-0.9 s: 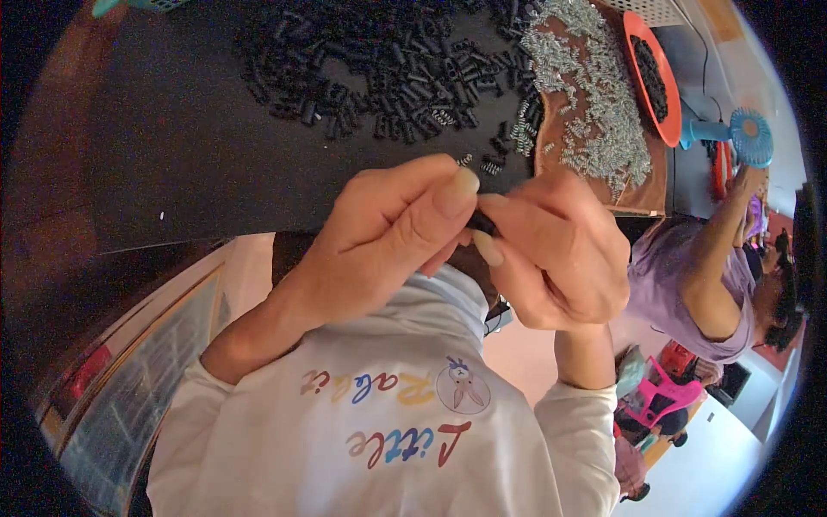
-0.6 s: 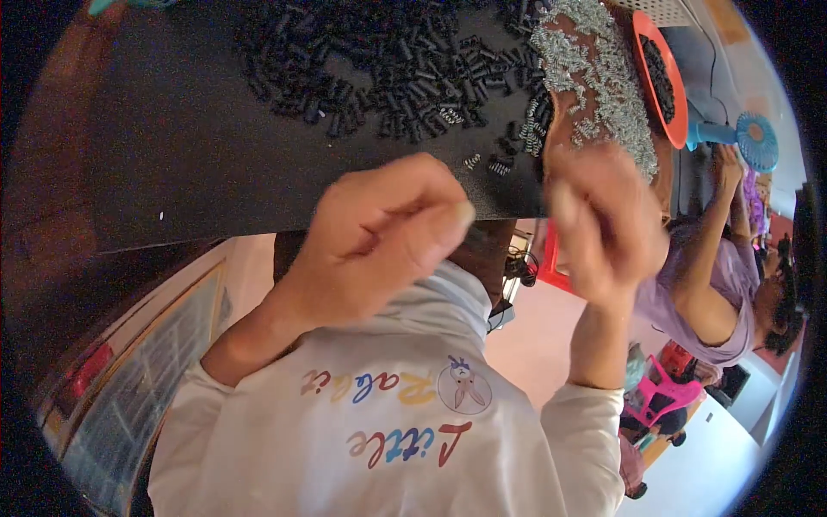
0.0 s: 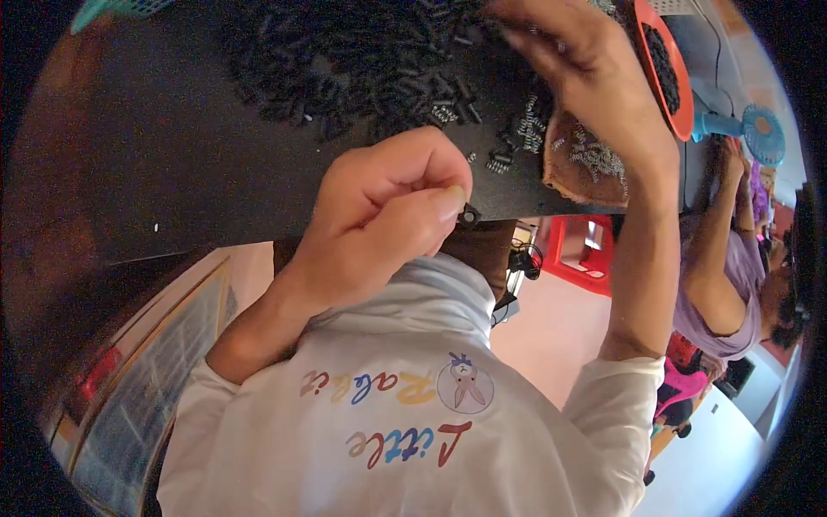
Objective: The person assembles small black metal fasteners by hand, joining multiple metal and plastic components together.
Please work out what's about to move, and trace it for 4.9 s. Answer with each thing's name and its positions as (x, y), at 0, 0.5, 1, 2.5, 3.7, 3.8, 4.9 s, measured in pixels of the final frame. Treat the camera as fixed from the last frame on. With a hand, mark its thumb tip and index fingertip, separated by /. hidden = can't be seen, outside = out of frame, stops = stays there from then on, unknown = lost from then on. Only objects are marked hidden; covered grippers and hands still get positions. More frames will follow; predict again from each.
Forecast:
black plastic fastener housing: (468, 215) (470, 221) (473, 227) (459, 164) (496, 156) (501, 158) (433, 151)
left hand: (451, 200)/(455, 212) (452, 207)/(455, 219) (456, 209)/(458, 220) (430, 145)/(454, 148) (473, 141)/(494, 151) (477, 141)/(498, 154) (391, 115)/(422, 156)
right hand: (534, 46)/(518, 15) (554, 58)/(545, 32) (590, 59)/(581, 37) (501, 139)/(506, 127) (491, 167)/(508, 147) (496, 167)/(513, 147) (527, 71)/(510, 54)

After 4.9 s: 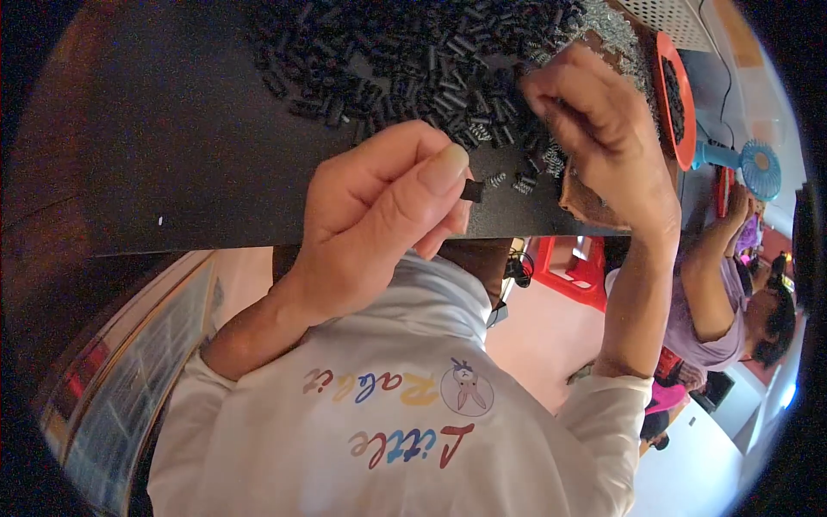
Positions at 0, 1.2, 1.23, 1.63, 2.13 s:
black plastic fastener housing: (472, 191) (470, 186) (469, 186) (476, 198) (488, 208)
small black fastener insert: hidden (531, 156) (528, 163) (503, 214) (507, 215)
left hand: (439, 155)/(457, 191) (443, 162)/(461, 182) (443, 162)/(460, 183) (448, 179)/(466, 195) (468, 199)/(479, 203)
right hand: (552, 106)/(539, 88) (542, 161)/(545, 153) (540, 173)/(542, 164) (516, 222)/(513, 212) (519, 223)/(515, 215)

